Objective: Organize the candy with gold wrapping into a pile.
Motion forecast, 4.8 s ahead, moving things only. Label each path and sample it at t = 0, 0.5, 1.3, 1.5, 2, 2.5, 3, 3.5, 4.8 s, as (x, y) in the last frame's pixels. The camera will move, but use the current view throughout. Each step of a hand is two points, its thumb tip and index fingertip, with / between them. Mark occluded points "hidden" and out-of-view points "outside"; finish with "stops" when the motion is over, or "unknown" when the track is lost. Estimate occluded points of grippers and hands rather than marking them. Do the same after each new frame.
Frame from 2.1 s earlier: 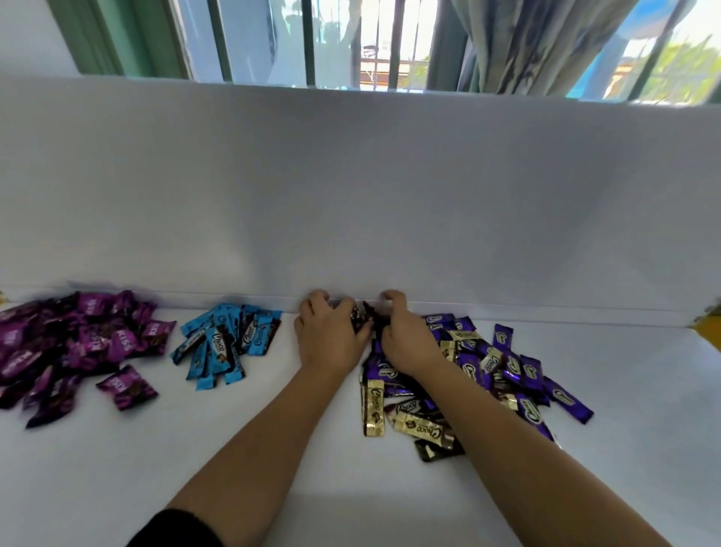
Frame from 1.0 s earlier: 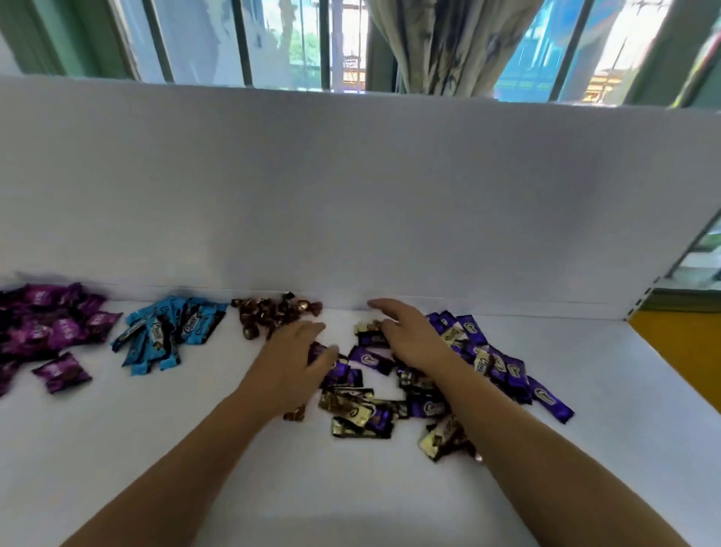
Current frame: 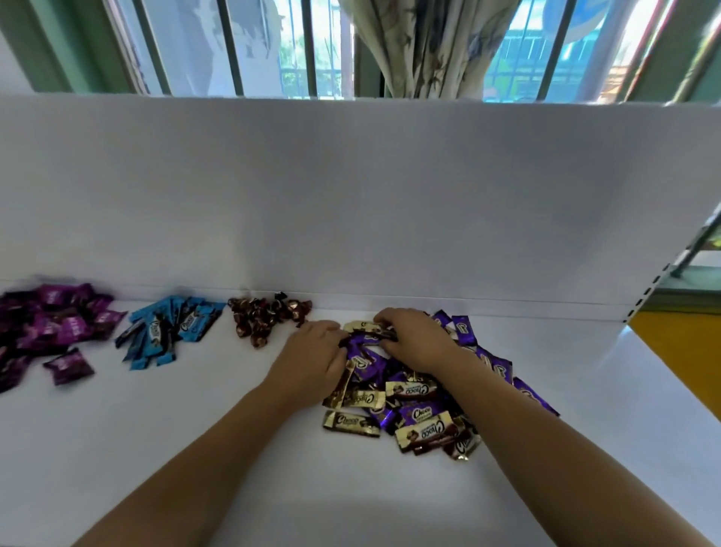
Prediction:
bunch of gold-wrapped candy bars: (389, 408) (389, 408) (393, 403) (391, 404) (383, 402) (379, 401) (388, 402) (390, 408) (381, 423)
left hand: (344, 346)/(346, 332) (376, 325)/(376, 315) (369, 336)/(366, 322) (350, 307)/(351, 310) (346, 379)/(326, 382) (320, 349)/(315, 364) (353, 376)/(334, 380) (331, 361)/(321, 344) (355, 429)/(355, 398)
right hand: (380, 341)/(376, 318) (402, 307)/(405, 304) (428, 333)/(466, 346) (422, 335)/(453, 344) (441, 321)/(443, 324) (429, 319)/(434, 332) (410, 374)/(409, 353) (415, 352)/(428, 346) (411, 466)/(420, 435)

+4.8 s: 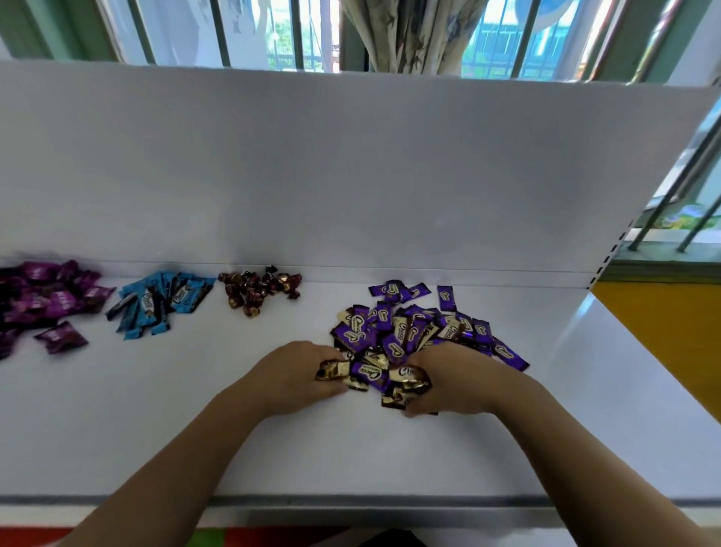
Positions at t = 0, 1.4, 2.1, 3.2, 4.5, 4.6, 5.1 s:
bunch of gold-wrapped candy bars: (372, 377) (379, 348) (376, 332) (330, 285) (406, 305) (417, 325) (412, 321)
left hand: (348, 383)/(347, 357) (372, 363)/(363, 355) (361, 330)/(358, 335) (346, 290)/(341, 296) (406, 321)/(403, 320) (422, 338)/(415, 341) (419, 336)/(406, 341)
right hand: (400, 409)/(407, 385) (400, 321)/(411, 328) (382, 357)/(392, 350) (415, 295)/(425, 297) (449, 299)/(455, 301) (465, 292)/(468, 292) (428, 411)/(430, 398)

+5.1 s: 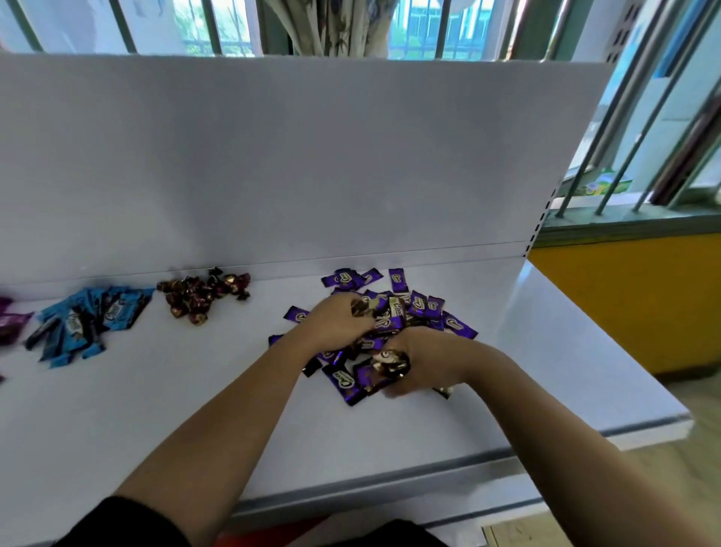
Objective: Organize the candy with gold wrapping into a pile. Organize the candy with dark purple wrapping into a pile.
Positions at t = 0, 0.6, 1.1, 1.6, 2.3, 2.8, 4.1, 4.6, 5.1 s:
bunch of gold-wrapped candy bars: (364, 307) (331, 292) (321, 282) (398, 282) (407, 289) (356, 284) (288, 289) (296, 280) (297, 285)
pile of dark purple candy bars: (377, 330) (377, 330) (377, 330) (377, 330) (377, 330) (377, 330) (377, 330) (379, 322) (395, 312)
left hand: (373, 320)/(361, 327) (344, 301)/(342, 305) (337, 289)/(337, 296) (413, 295)/(384, 303) (418, 314)/(397, 307) (381, 278)/(371, 284) (300, 278)/(277, 261) (312, 280)/(286, 258) (308, 284)/(287, 264)
right hand: (388, 391)/(388, 378) (374, 357)/(373, 347) (366, 327)/(373, 323) (430, 307)/(450, 310) (400, 379)/(403, 358) (418, 297)/(414, 295) (306, 289)/(301, 295) (339, 307)/(335, 286) (329, 338)/(313, 313)

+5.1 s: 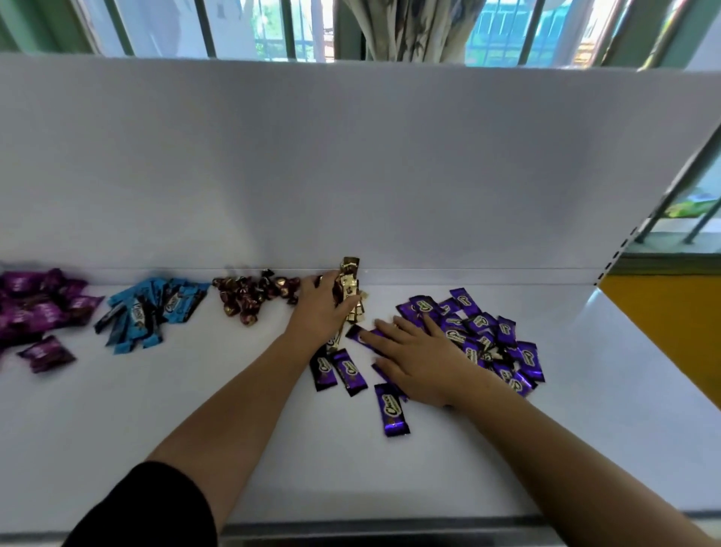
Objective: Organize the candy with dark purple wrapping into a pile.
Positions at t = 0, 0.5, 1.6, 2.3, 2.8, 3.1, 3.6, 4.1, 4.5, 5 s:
pile of dark purple candy bars: (456, 344) (446, 357) (526, 355) (537, 360) stops
left hand: (358, 295)/(338, 272) (354, 319)/(358, 289) (486, 330)/(463, 302) (474, 340)/(491, 340) (509, 349)/(503, 335) (489, 298)/(489, 302) (491, 354)/(476, 346) (463, 298)/(468, 314) (433, 323)/(429, 332) (451, 324)/(463, 327)
right hand: (377, 357)/(362, 327) (339, 407)/(323, 369) (527, 347)/(502, 332) (539, 354)/(520, 340) (524, 377)/(506, 360) (532, 383)/(529, 372) (505, 355)/(497, 342) (521, 361)/(509, 345) (467, 348)/(458, 346) (496, 357)/(502, 354)

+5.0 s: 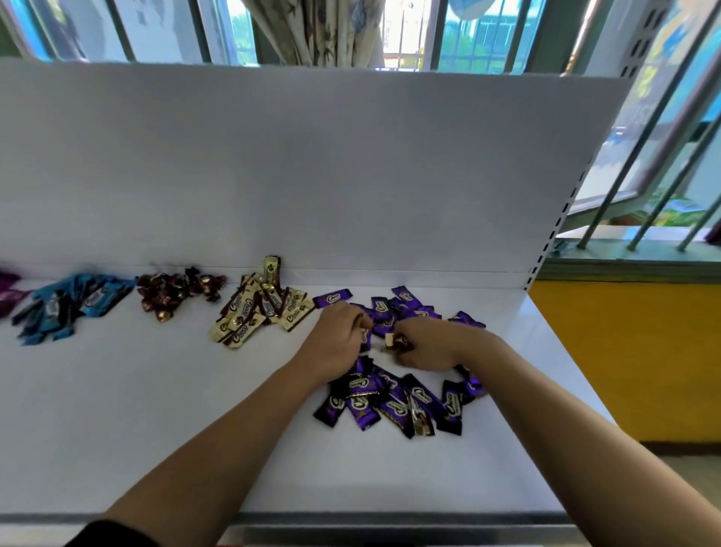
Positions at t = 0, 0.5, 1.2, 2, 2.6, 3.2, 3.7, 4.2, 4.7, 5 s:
bunch of gold-wrapped candy bars: (258, 306) (258, 306) (258, 306) (258, 306) (258, 306) (258, 306) (258, 306) (281, 302) (272, 289) (266, 307)
pile of dark purple candy bars: (397, 363) (397, 363) (413, 350) (406, 366) (396, 371) (409, 353) (426, 322) (442, 322) stops
left hand: (354, 323)/(368, 327) (424, 427)/(435, 395) (445, 383)/(450, 386) (386, 341)/(399, 321) (375, 314)/(376, 294) (379, 377)/(386, 336) (418, 322)/(413, 290) (271, 283)/(271, 280) (265, 285)/(269, 277) (282, 279)/(285, 267)
right hand: (398, 357)/(403, 354) (446, 345)/(441, 349) (481, 310)/(470, 310) (466, 386)/(438, 363) (435, 368)/(414, 340) (424, 377)/(402, 343) (434, 321)/(424, 297) (303, 294)/(303, 282) (264, 304)/(265, 285) (321, 286)/(316, 274)

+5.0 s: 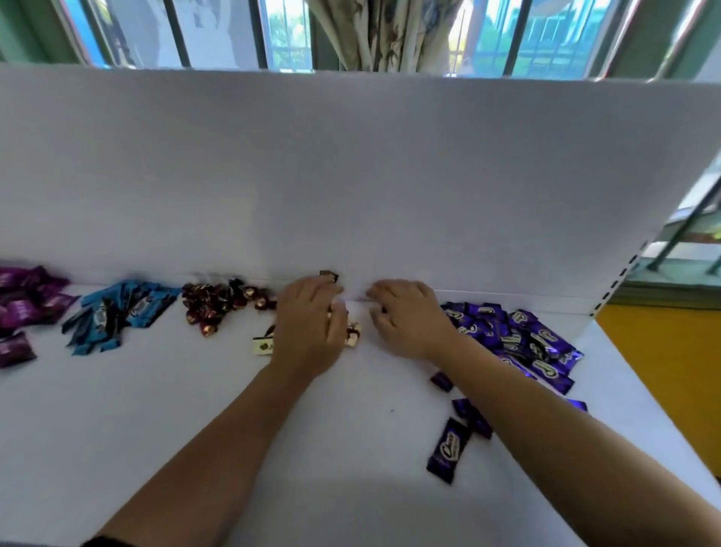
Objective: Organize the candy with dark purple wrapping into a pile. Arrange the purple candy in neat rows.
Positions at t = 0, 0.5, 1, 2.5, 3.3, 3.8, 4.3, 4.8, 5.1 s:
pile of dark purple candy bars: (507, 350) (474, 352) (480, 347) hidden hidden hidden hidden hidden hidden
left hand: (336, 301)/(337, 286) (491, 389)/(464, 319) (503, 404)/(469, 305) outside outside outside outside outside outside
right hand: (376, 309)/(366, 291) (479, 371)/(478, 312) (511, 359)/(514, 315) outside/(4, 439) outside outside outside outside outside

